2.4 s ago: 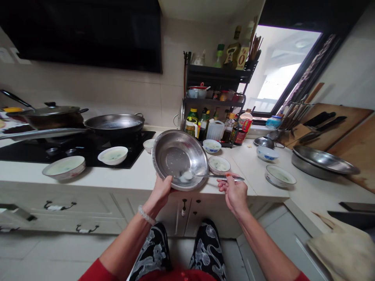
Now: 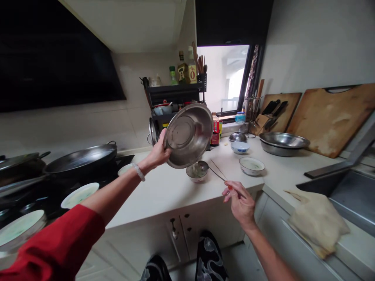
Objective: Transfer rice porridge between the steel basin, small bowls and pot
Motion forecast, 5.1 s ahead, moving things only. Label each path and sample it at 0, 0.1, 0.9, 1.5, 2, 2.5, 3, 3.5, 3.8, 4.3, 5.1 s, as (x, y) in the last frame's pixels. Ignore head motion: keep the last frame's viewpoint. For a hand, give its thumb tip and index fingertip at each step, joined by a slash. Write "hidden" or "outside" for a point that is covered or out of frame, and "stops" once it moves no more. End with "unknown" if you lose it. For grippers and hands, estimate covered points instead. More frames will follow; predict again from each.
steel basin: hidden hidden (202, 140) (203, 139) (203, 141) (199, 141) (188, 136) (190, 137) (194, 139) (187, 135) (186, 136)
steel ladle: (214, 173) (215, 174) (204, 162) (202, 165) (205, 166) (203, 174) (209, 171) (204, 175) (203, 178) (209, 172) (204, 175)
right hand: (231, 188)/(225, 184) (230, 189)/(225, 185) (217, 186)/(205, 180) (219, 190)/(205, 185) (218, 189)/(206, 183) (216, 195)/(205, 190) (219, 185)/(214, 177) (216, 189)/(210, 183) (215, 192)/(207, 187) (220, 184)/(214, 178) (216, 189)/(208, 184)

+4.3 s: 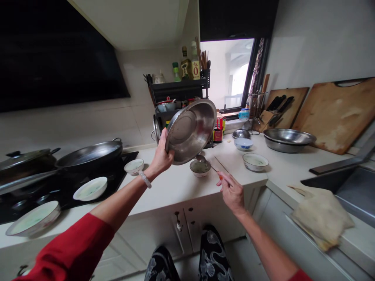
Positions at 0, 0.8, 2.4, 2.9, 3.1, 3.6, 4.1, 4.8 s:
steel basin: (191, 131) (189, 132) (153, 184) (158, 173) (160, 172) (163, 172) stops
steel ladle: (212, 168) (208, 171) (194, 176) (179, 179) (177, 178) (173, 180) stops
left hand: (172, 152)/(167, 127) (173, 151)/(166, 127) (140, 208)/(136, 202) (147, 190)/(147, 186) (149, 186)/(151, 183) (137, 208)/(142, 205) outside/(138, 274) (121, 279)/(140, 270)
right hand: (223, 179)/(218, 172) (220, 183)/(212, 178) (215, 171)/(214, 172) (181, 179)/(185, 177) (177, 179)/(181, 177) (182, 194)/(192, 182) (204, 259)/(203, 260) (188, 260)/(192, 274)

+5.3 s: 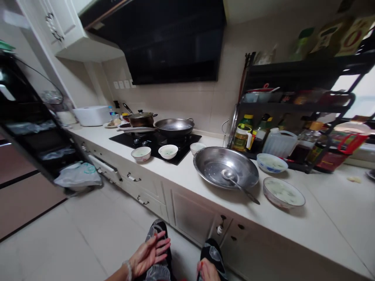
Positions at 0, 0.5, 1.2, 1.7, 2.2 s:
left hand: (158, 233)/(164, 230) outside unknown
right hand: (198, 258)/(199, 272) (181, 263)/(182, 269) outside unknown

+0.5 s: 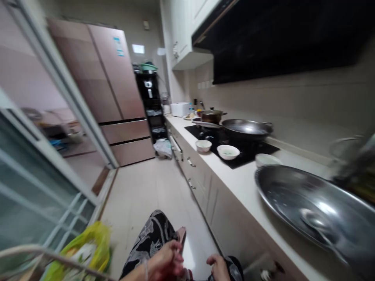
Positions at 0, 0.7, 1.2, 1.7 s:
left hand: (182, 252)/(181, 247) outside outside outside
right hand: (206, 259)/(205, 265) (120, 235)/(127, 242) outside outside

